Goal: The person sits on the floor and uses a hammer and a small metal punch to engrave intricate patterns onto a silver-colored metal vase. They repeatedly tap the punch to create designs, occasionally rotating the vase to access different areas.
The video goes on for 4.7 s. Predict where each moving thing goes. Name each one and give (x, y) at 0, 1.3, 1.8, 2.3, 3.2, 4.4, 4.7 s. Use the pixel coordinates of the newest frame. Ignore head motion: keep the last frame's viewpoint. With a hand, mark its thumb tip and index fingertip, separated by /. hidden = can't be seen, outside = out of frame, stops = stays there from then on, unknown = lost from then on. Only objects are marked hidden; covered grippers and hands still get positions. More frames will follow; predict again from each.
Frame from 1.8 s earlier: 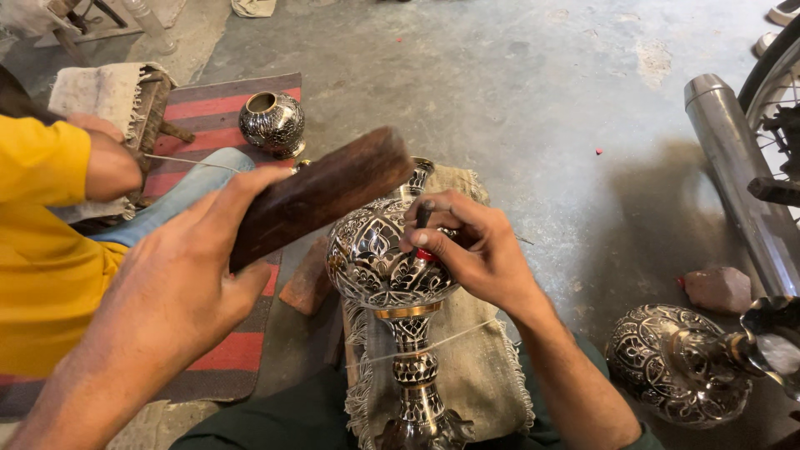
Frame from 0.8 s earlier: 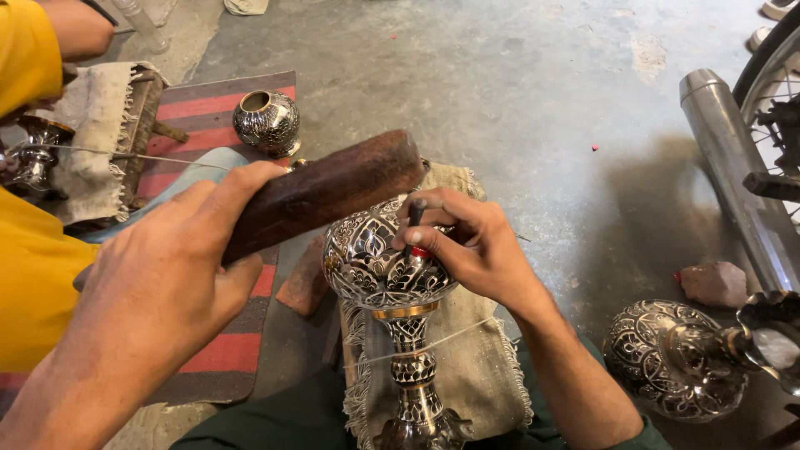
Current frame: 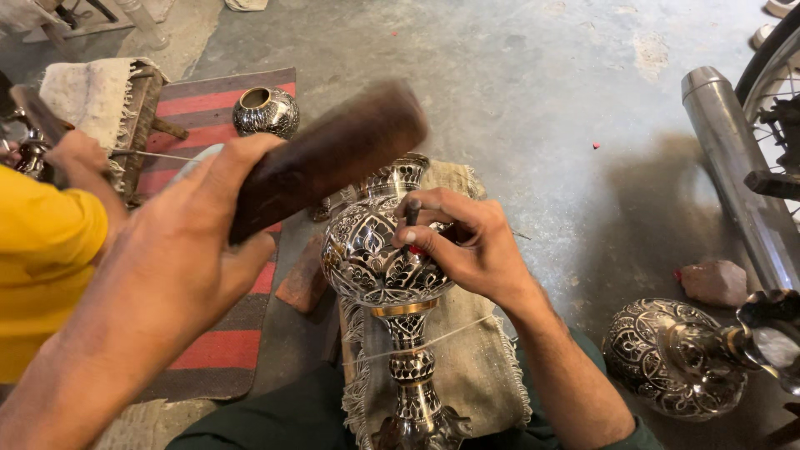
dark wooden mallet stick: (300, 169) (281, 202) (253, 204) (295, 384) (334, 355) stops
small metal punch: (410, 225) (411, 229) (415, 224) (520, 256) hidden hidden (559, 311)
left hand: (260, 226)/(278, 155) (259, 230)/(266, 141) (226, 225)/(263, 157) (304, 407)/(291, 353) (353, 173)/(364, 167) (340, 171)/(353, 179) (307, 196)/(310, 189)
right hand: (408, 229)/(402, 203) (407, 235)/(398, 212) (414, 232)/(406, 211) (515, 257)/(511, 251) (465, 435)/(448, 400) (499, 402)/(482, 379) (553, 325)/(553, 313)

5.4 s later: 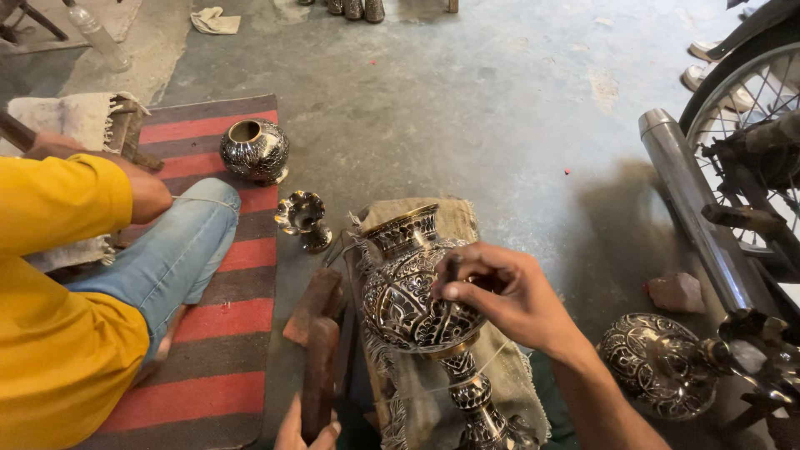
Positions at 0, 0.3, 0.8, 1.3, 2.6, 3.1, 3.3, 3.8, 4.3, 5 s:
dark wooden mallet stick: (319, 387) (305, 350) (315, 295) (328, 278) (311, 303) (308, 295) (308, 275) (323, 277) (319, 271) (312, 262)
small metal punch: (450, 278) (437, 278) (432, 282) (430, 285) (427, 277) stops
left hand: (336, 418)/(324, 378) (333, 386)/(316, 339) (304, 338)/(289, 275) (304, 329)/(316, 233) (304, 347)/(295, 263) (302, 338)/(292, 254) (301, 326)/(287, 240) (307, 327)/(314, 238) (293, 311)/(311, 237) (308, 301)/(297, 227)
right hand: (450, 290)/(443, 278) (433, 291)/(427, 273) (431, 293)/(420, 265) (430, 297)/(419, 274) (427, 285)/(417, 271) (423, 291)/(412, 264) (425, 293)/(414, 267) (423, 293)/(414, 271) (420, 291)/(412, 271) (420, 286)/(409, 268)

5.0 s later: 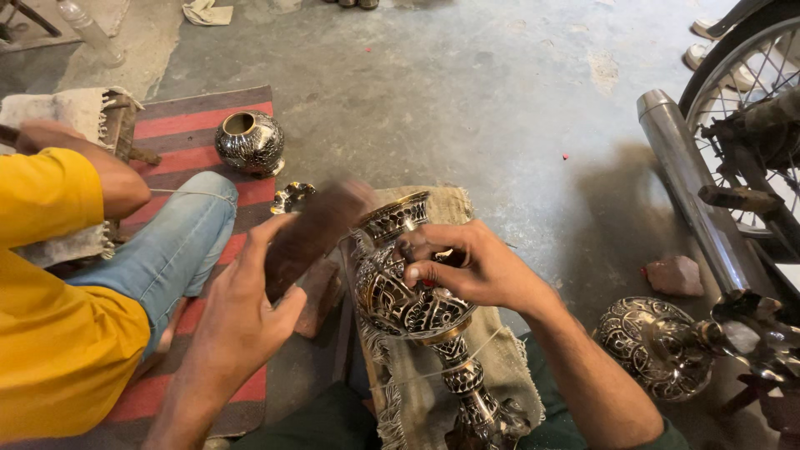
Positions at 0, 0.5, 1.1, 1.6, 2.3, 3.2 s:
dark wooden mallet stick: (300, 250) (313, 253) (298, 281) (304, 262) (322, 213) (325, 226)
small metal punch: (410, 262) (410, 260) (435, 245) (418, 254) stops
left hand: (299, 290)/(286, 216) (299, 300)/(302, 220) (301, 323)/(283, 254) (307, 316)/(294, 244) (291, 262)/(311, 179) (301, 279)/(309, 200)
right hand: (409, 272)/(398, 254) (407, 275)/(401, 260) (430, 250)/(422, 241) (415, 256)/(400, 241) (414, 260)/(418, 261) (418, 249)/(416, 248)

